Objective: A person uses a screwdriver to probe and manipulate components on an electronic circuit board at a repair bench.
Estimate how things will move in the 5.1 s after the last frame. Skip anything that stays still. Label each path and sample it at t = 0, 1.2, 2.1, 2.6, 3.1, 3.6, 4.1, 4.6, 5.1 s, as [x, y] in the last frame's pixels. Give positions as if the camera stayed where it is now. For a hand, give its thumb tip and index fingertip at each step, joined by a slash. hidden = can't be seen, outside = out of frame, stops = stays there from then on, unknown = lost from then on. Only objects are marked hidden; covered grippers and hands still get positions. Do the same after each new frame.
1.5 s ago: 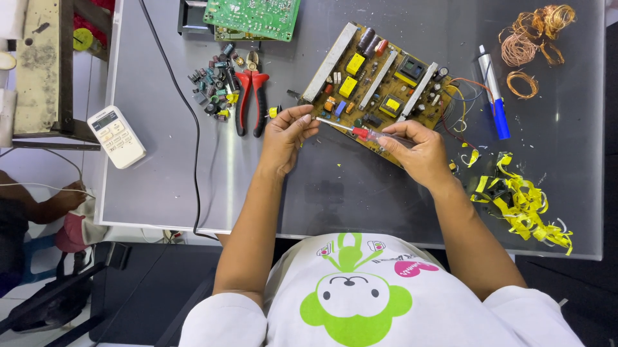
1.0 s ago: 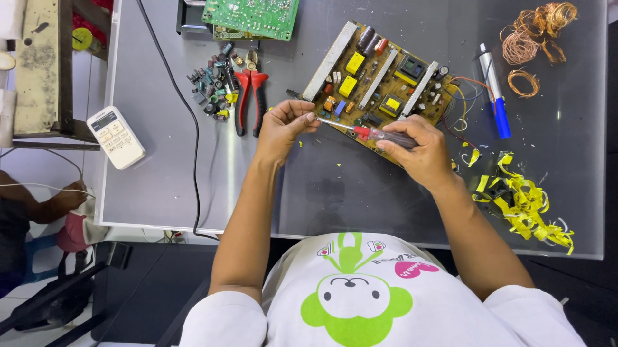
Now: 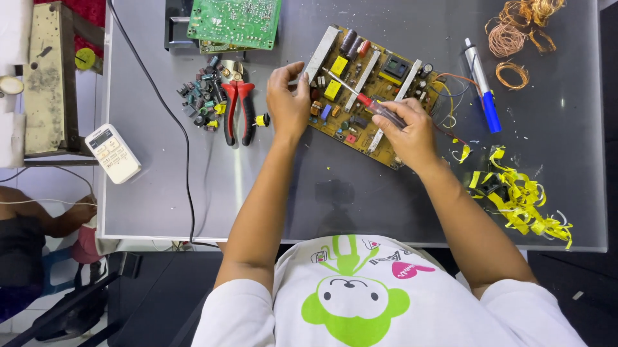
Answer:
screwdriver with clear and red handle: [367, 101] [362, 91] [361, 91] [363, 87] [370, 90] stops
left hand: [304, 76]/[304, 67] [311, 85]/[311, 71] [312, 87]/[312, 72] [312, 87]/[313, 74] [372, 93]/[376, 83] [368, 90]/[375, 78] [368, 92]/[376, 80] [368, 92]/[377, 78] [366, 94]/[378, 74]
right hand: [377, 118]/[381, 105] [373, 106]/[377, 92] [373, 111]/[382, 90] [375, 97]/[383, 90] [384, 109]/[398, 80] [384, 100]/[402, 78] [386, 103]/[400, 82] [387, 106]/[405, 85] [391, 105]/[406, 81]

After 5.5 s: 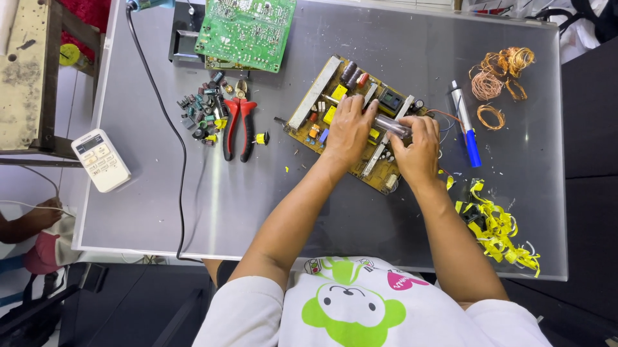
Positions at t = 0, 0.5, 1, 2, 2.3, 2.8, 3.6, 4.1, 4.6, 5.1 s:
left hand: [361, 121]/[376, 104] [363, 119]/[376, 107] [362, 119]/[375, 107] [370, 122]/[366, 91] [364, 118]/[362, 116] [351, 117]/[355, 117] [352, 117]/[357, 117] [308, 107]/[305, 94] stops
right hand: [388, 136]/[401, 122] [388, 133]/[403, 119] [389, 129]/[406, 114] [402, 141]/[409, 131] [401, 142]/[408, 133] [395, 138]/[402, 128] [394, 134]/[400, 125] [392, 137]/[402, 124] [395, 132]/[408, 124] [391, 138]/[399, 123]

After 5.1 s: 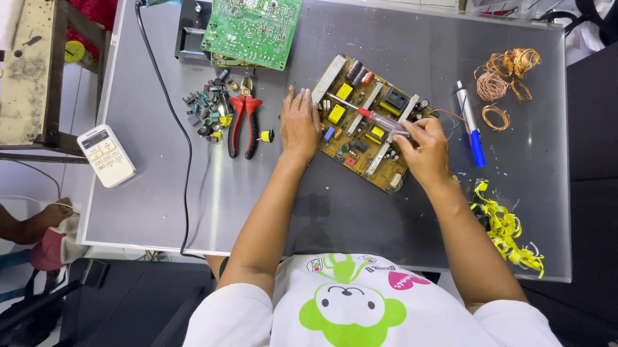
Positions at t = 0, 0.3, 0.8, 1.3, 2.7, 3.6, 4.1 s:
left hand: [316, 105]/[308, 90] [316, 104]/[308, 90] [315, 103]/[308, 89] [315, 103]/[307, 89] [340, 114]/[334, 84] [349, 109]/[351, 102] [350, 110]/[350, 102]
right hand: [396, 136]/[403, 122] [400, 126]/[408, 121] [406, 122]/[406, 119] [398, 133]/[406, 121] [386, 131]/[400, 116] [388, 118]/[392, 116] [375, 133]/[395, 111]

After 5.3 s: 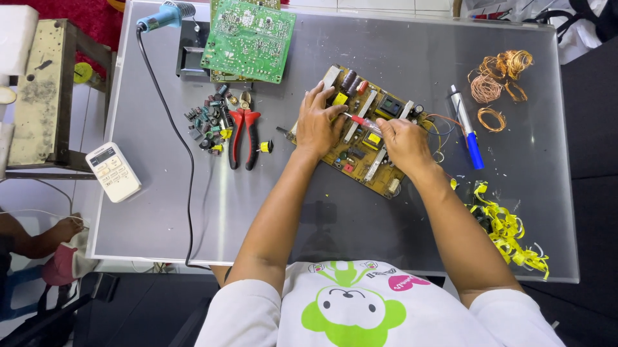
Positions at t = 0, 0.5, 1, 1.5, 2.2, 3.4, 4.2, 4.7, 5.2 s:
left hand: [344, 118]/[346, 110] [343, 118]/[345, 108] [343, 119]/[333, 87] [344, 116]/[328, 84] [344, 117]/[326, 81] [380, 125]/[384, 114] [341, 116]/[337, 87] [327, 116]/[309, 94] [328, 116]/[309, 93]
right hand: [381, 120]/[385, 134] [374, 127]/[381, 122] [378, 125]/[384, 127] [373, 128]/[384, 117] [375, 138]/[386, 124] [391, 136]/[394, 117] [379, 134]/[384, 120] [375, 129]/[381, 117] [375, 124]/[380, 119]

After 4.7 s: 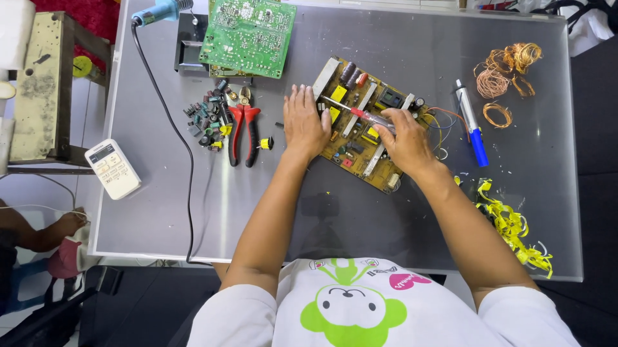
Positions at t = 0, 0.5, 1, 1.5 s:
right hand: [377, 126]/[383, 113] [377, 120]/[382, 115] [376, 125]/[383, 111] [371, 126]/[375, 128]

